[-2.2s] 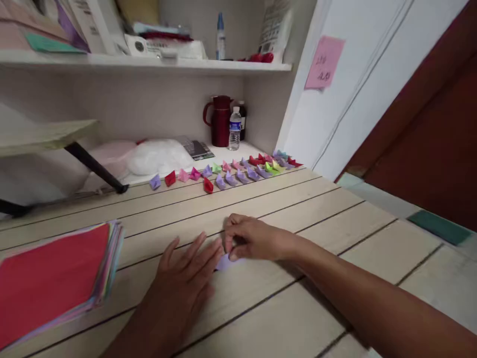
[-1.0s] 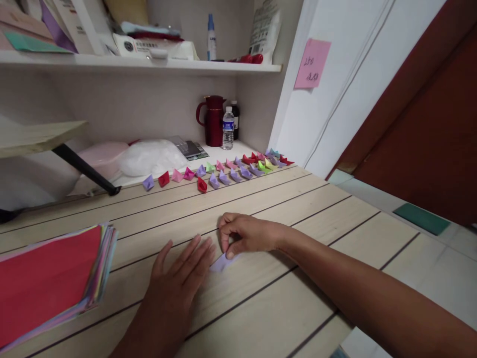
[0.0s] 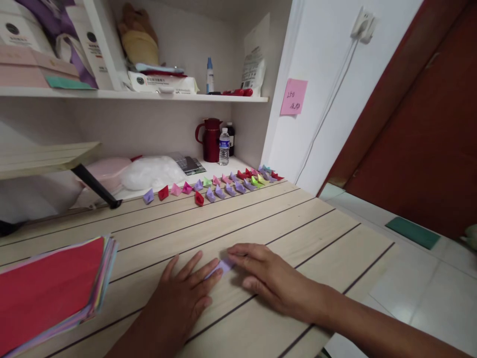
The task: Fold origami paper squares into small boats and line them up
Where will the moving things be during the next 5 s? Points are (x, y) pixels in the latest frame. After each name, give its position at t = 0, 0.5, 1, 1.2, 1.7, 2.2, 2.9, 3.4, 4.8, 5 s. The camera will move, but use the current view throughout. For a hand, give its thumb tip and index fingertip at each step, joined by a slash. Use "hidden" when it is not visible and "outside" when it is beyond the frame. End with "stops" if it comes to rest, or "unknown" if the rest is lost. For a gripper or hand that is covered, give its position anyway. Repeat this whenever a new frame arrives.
lavender origami paper boat: (221, 267) (219, 267) (222, 268) (221, 271) (221, 270) (223, 267) (223, 269) (215, 261) (208, 248) (209, 250)
left hand: (204, 293)/(223, 273) (208, 297)/(224, 275) (203, 298)/(219, 279) (204, 300)/(218, 281) (203, 298)/(219, 281) (198, 297)/(221, 280) (197, 300)/(217, 273) (184, 275)/(187, 244) (204, 261)/(200, 267) (204, 259)/(200, 272)
right hand: (244, 286)/(226, 258) (240, 325)/(222, 268) (242, 326)/(222, 272) (235, 338)/(215, 284) (233, 330)/(216, 281) (240, 310)/(225, 262) (235, 264)/(227, 248) (228, 267)/(231, 260) (207, 255)/(214, 256) (209, 254)/(213, 252)

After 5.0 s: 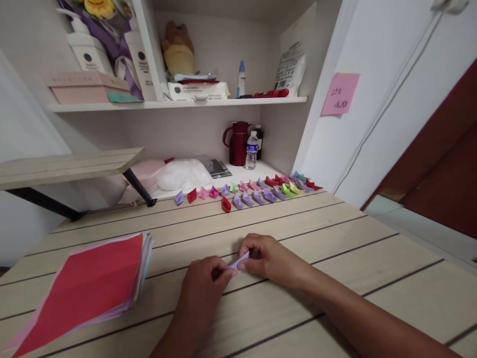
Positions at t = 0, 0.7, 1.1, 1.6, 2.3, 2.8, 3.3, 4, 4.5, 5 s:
lavender origami paper boat: (238, 263) (235, 268) (243, 261) (250, 259) (247, 261) (246, 261) (248, 260) (250, 260) (248, 259) (240, 255)
left hand: (232, 271)/(228, 284) (226, 262)/(221, 270) (229, 265)/(243, 246) (241, 282)/(255, 271) (240, 284)/(252, 270) (237, 283)/(249, 269) (238, 282)/(249, 269) (233, 282)/(247, 271) (233, 282)/(249, 272) (218, 271)/(227, 246)
right hand: (239, 268)/(243, 265) (242, 266)/(251, 270) (253, 260)/(262, 262) (254, 256)/(261, 255) (261, 298)/(249, 260) (256, 315)/(249, 265) (259, 317)/(247, 267) (264, 302)/(256, 261) (267, 240)/(266, 240) (253, 263)/(251, 248)

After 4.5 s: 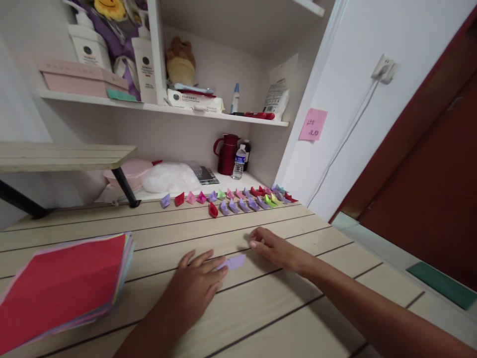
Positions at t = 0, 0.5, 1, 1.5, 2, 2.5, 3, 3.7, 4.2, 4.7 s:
left hand: (218, 285)/(233, 275) (202, 275)/(213, 250) (205, 276)/(216, 254) (208, 277)/(220, 257) (213, 275)/(219, 276) (214, 280)/(220, 283) (217, 278)/(221, 282) (217, 275)/(223, 283) (223, 275)/(225, 284) (216, 278)/(224, 273)
right hand: (251, 245)/(250, 246) (237, 267)/(236, 252) (239, 268)/(234, 253) (236, 263)/(236, 261) (231, 273)/(234, 264) (237, 268)/(234, 261) (236, 271)/(234, 264) (236, 267)/(231, 268) stops

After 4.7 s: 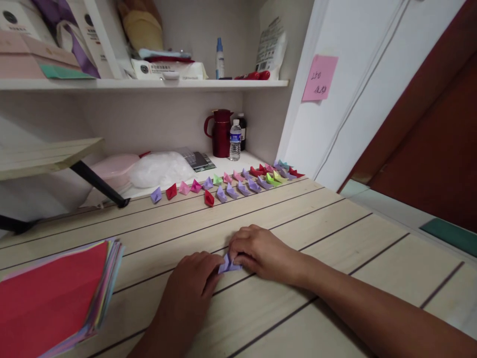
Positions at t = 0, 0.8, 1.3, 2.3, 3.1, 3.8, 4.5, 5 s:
left hand: (214, 276)/(223, 269) (226, 287)/(228, 277) (221, 273)/(225, 281) (226, 274)/(230, 279) (225, 279)/(229, 285) (225, 275)/(228, 283) (223, 273)/(227, 279) (222, 273)/(226, 278)
right hand: (236, 261)/(233, 265) (236, 263)/(232, 266) (248, 261)/(241, 256) (247, 261)/(244, 270) (239, 277)/(233, 266) (240, 268)/(238, 275) (246, 253)/(238, 239) (246, 270)/(227, 248)

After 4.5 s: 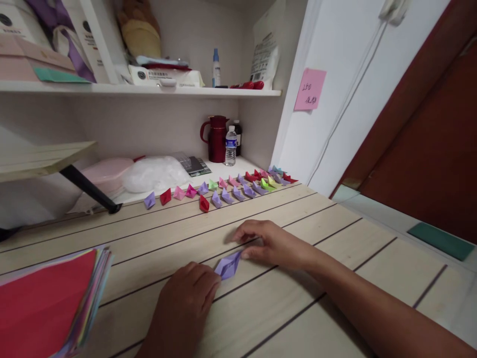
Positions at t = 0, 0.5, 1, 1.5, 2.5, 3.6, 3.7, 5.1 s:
lavender origami paper boat: (228, 266) (228, 266) (228, 272) (228, 273) (232, 278) (231, 270) stops
left hand: (217, 281)/(221, 287) (216, 281)/(220, 286) (216, 280)/(223, 285) (215, 287)/(224, 289) (223, 286)/(231, 277) (218, 284)/(222, 271) (218, 283)/(222, 271) unknown
right hand: (241, 260)/(233, 245) (241, 278)/(222, 255) (230, 294)/(224, 276) (236, 275)/(224, 278) (233, 273)/(231, 276) (253, 264)/(244, 256) (253, 265)/(244, 255) (257, 291)/(236, 257)

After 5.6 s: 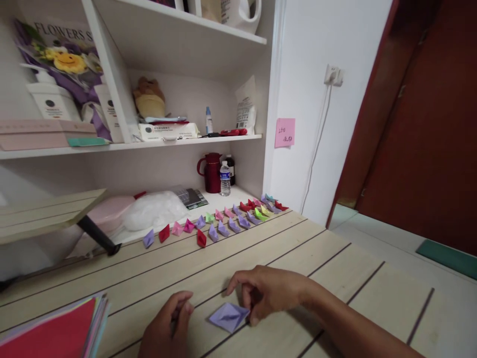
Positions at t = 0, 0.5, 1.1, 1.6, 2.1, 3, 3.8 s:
lavender origami paper boat: (228, 317) (228, 317) (227, 317) (224, 306) (195, 266) (189, 246) (185, 248)
left hand: (189, 302)/(191, 298) (188, 303)/(192, 300) (188, 310)/(197, 310) (189, 312)/(200, 311) (184, 308)/(195, 307) (185, 313)/(200, 311) (186, 311)/(198, 312)
right hand: (254, 347)/(228, 302) (254, 302)/(247, 286) (247, 305)/(232, 308) (236, 308)/(236, 310) (205, 268)/(205, 272) (197, 255)/(200, 248) (190, 256)/(194, 268)

